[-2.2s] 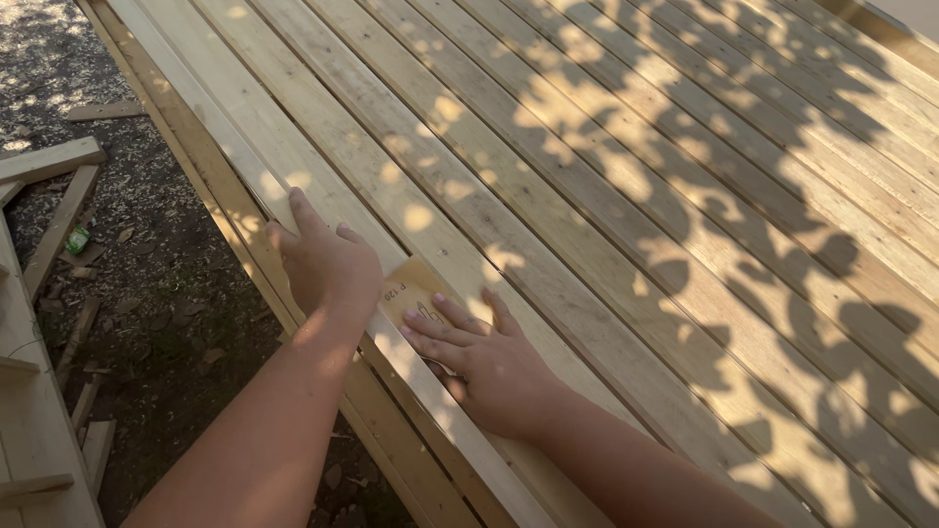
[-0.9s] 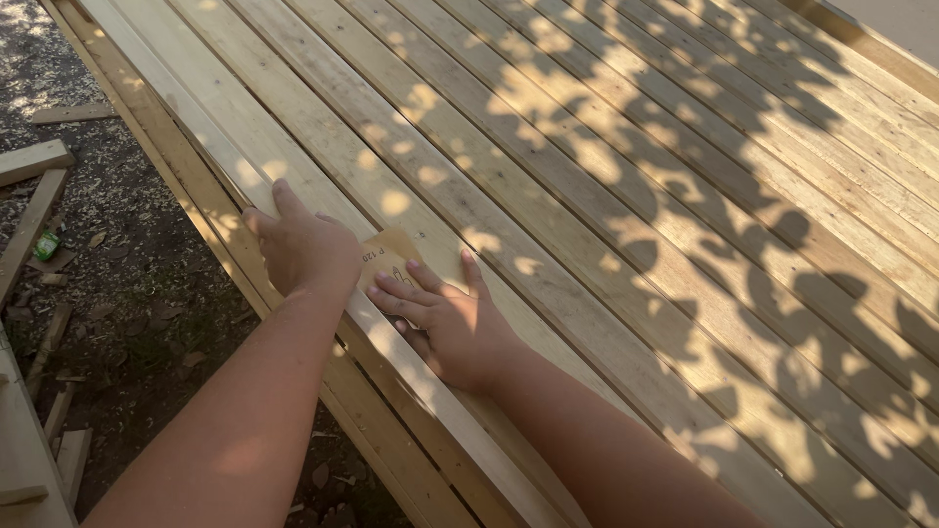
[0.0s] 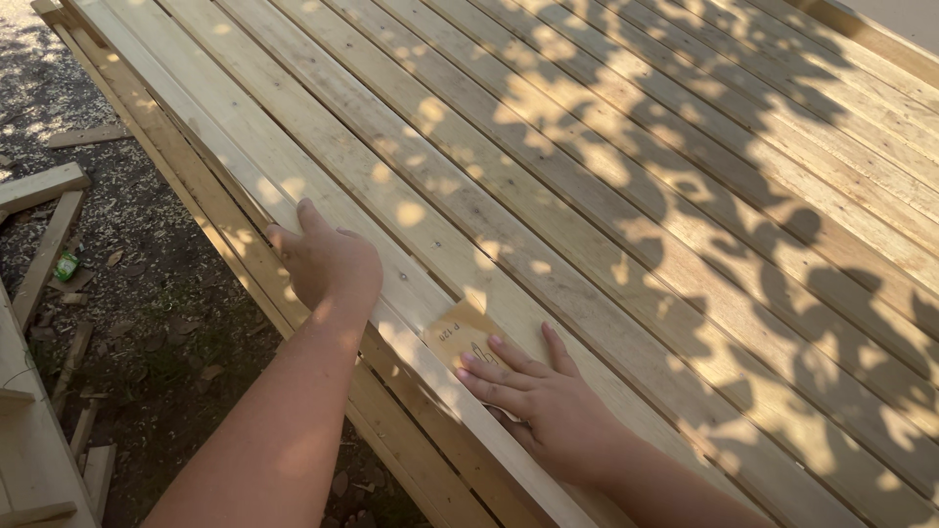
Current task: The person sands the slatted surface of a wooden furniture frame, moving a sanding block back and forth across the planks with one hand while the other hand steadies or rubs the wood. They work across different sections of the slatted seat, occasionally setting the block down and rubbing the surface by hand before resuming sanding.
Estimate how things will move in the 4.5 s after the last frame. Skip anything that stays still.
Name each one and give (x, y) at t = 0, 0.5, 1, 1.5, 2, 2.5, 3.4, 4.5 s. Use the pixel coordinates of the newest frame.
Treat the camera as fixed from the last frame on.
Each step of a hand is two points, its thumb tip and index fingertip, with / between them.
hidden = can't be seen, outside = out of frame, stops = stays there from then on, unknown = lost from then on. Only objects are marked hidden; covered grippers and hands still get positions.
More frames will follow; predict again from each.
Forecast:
folded tan and black sandpaper: (468, 345) (424, 296) (511, 386) (478, 357) (435, 322) (567, 463) (546, 233) (587, 222)
left hand: (333, 234)/(297, 203) (356, 220)/(307, 185) (452, 279)/(433, 223) (427, 270)/(422, 222) (409, 267)/(411, 231) (406, 266)/(407, 235) (532, 245)/(532, 237) (609, 247)/(640, 236)
right hand: (497, 414)/(461, 376) (453, 359)/(411, 325) (546, 453)/(503, 428) (517, 431)/(476, 400) (456, 395)/(421, 358) outside/(552, 494) (637, 357)/(677, 325) (761, 375)/(802, 360)

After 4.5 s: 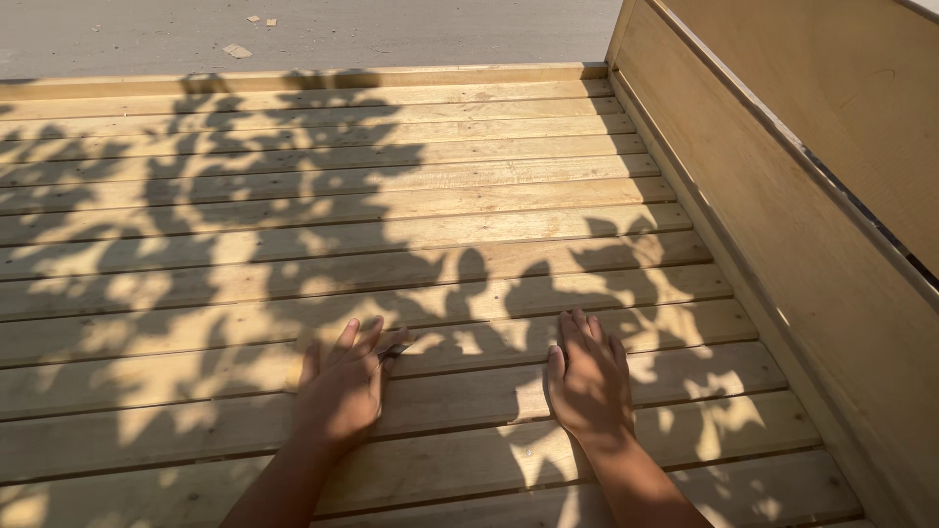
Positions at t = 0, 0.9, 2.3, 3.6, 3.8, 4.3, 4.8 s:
folded tan and black sandpaper: (346, 362) (213, 404) (282, 376) (448, 355) (428, 372) (432, 370) (443, 359)
left hand: (383, 363)/(398, 329) (281, 364)/(289, 335) (327, 395)/(327, 350) (495, 381)/(509, 353) (469, 401)/(488, 366) (470, 399)/(492, 362) (484, 383)/(504, 351)
right hand: (560, 352)/(569, 315) (530, 363)/(548, 322) (527, 359)/(546, 322) (537, 364)/(566, 317) (532, 367)/(564, 313) (534, 382)/(571, 338) (531, 379)/(565, 333)

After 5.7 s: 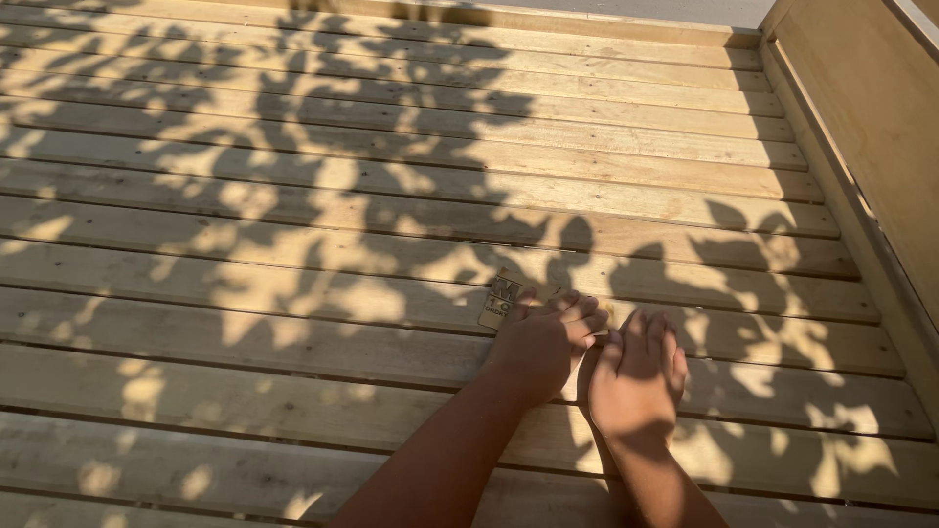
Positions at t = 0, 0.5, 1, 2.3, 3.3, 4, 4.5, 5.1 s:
folded tan and black sandpaper: (540, 308) (463, 304) (290, 305) (582, 314) (327, 305) (333, 296) (411, 301) (586, 314)
left hand: (581, 343)/(596, 314) (509, 316)/(525, 286) (322, 333)/(348, 313) (603, 359)/(637, 346) (359, 341)/(383, 319) (379, 284)/(381, 258) (450, 311)/(461, 286) (614, 362)/(649, 330)
right hand: (615, 341)/(639, 311) (621, 335)/(638, 313) (630, 332)/(640, 312) (698, 355)/(689, 319) (588, 332)/(606, 298) (618, 331)/(632, 301) (655, 329)/(663, 303) (679, 340)/(669, 305)

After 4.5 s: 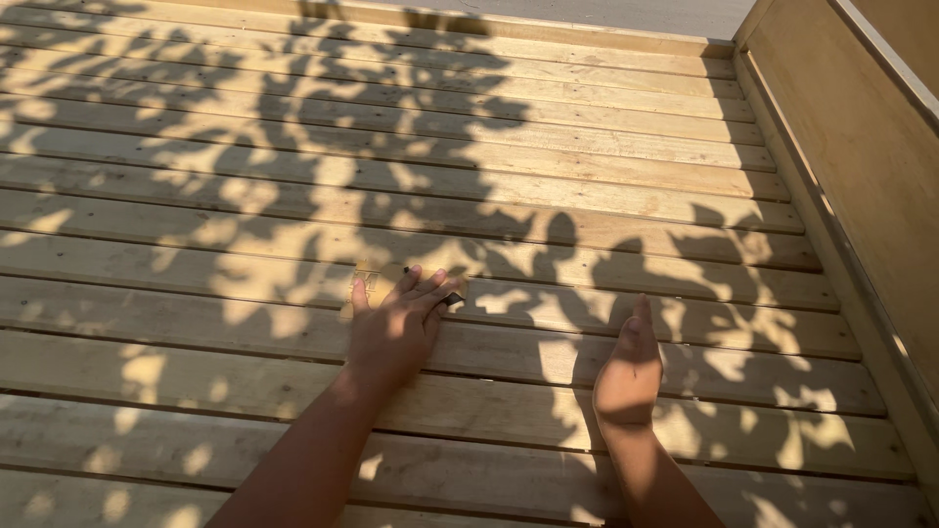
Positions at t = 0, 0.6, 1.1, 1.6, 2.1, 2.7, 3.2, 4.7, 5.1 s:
folded tan and black sandpaper: (403, 296) (572, 309) (572, 322) (588, 321) (324, 320) (340, 316) (405, 330) (359, 323) (470, 326)
left hand: (441, 306)/(452, 282) (597, 354)/(631, 323) (582, 382)/(619, 346) (605, 380)/(639, 343) (371, 334)/(384, 309) (371, 335)/(390, 308) (429, 374)/(455, 347) (380, 373)/(410, 346) (493, 381)/(521, 351)
right hand: (636, 322)/(644, 298) (658, 331)/(650, 300) (661, 369)/(660, 338) (656, 362)/(655, 333) (615, 376)/(626, 342) (622, 358)/(639, 333) (633, 356)/(649, 332) (631, 365)/(632, 338) (630, 364)/(627, 339)

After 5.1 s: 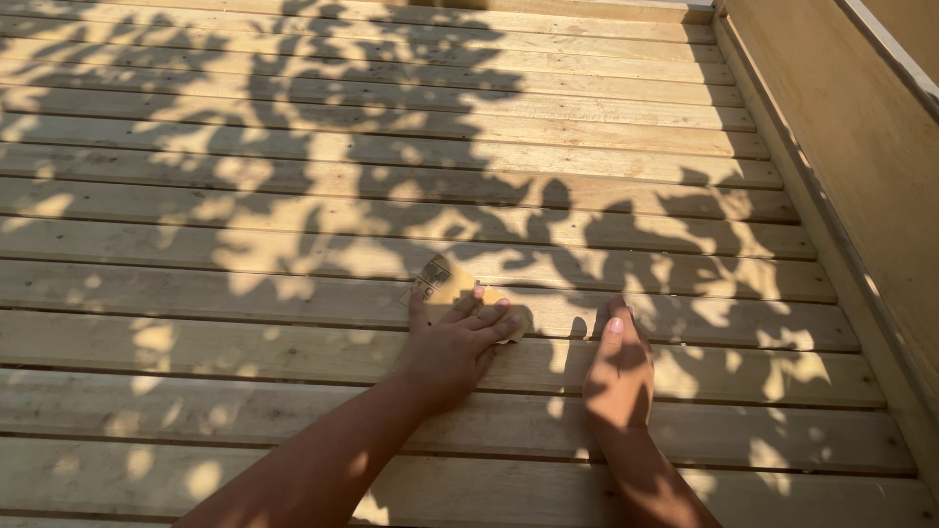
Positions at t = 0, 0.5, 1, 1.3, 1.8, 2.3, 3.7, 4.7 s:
folded tan and black sandpaper: (467, 296) (319, 295) (432, 303) (546, 271) (416, 288) (431, 319) (640, 317) (416, 348)
left hand: (491, 348)/(517, 318) (357, 314)/(373, 284) (373, 273)/(411, 259) (349, 278)/(361, 281) (341, 309)/(325, 276) (424, 326)/(429, 319) (335, 288)/(353, 258) (322, 267)/(340, 247)
right hand: (622, 323)/(619, 302) (615, 319)/(618, 298) (473, 321)/(447, 312) (552, 318)/(549, 276) (414, 327)/(413, 299) (438, 351)/(436, 306) (611, 328)/(618, 294) (380, 373)/(383, 339)

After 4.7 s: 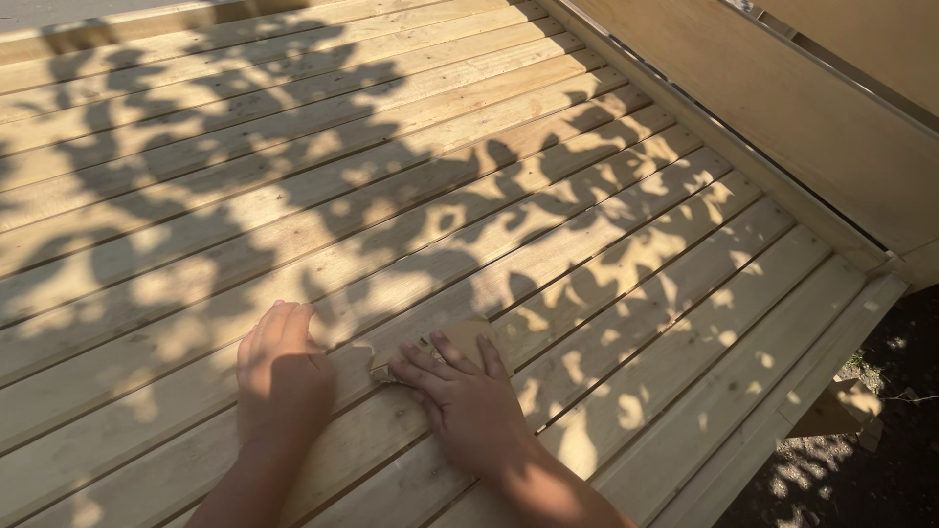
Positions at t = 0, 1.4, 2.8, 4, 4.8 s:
folded tan and black sandpaper: (437, 355) (561, 305) (461, 374) (423, 414) (537, 328)
right hand: (422, 396)/(400, 368) (540, 308)/(535, 278) (435, 411)/(417, 375) (415, 462)/(387, 426) (532, 357)/(521, 319)

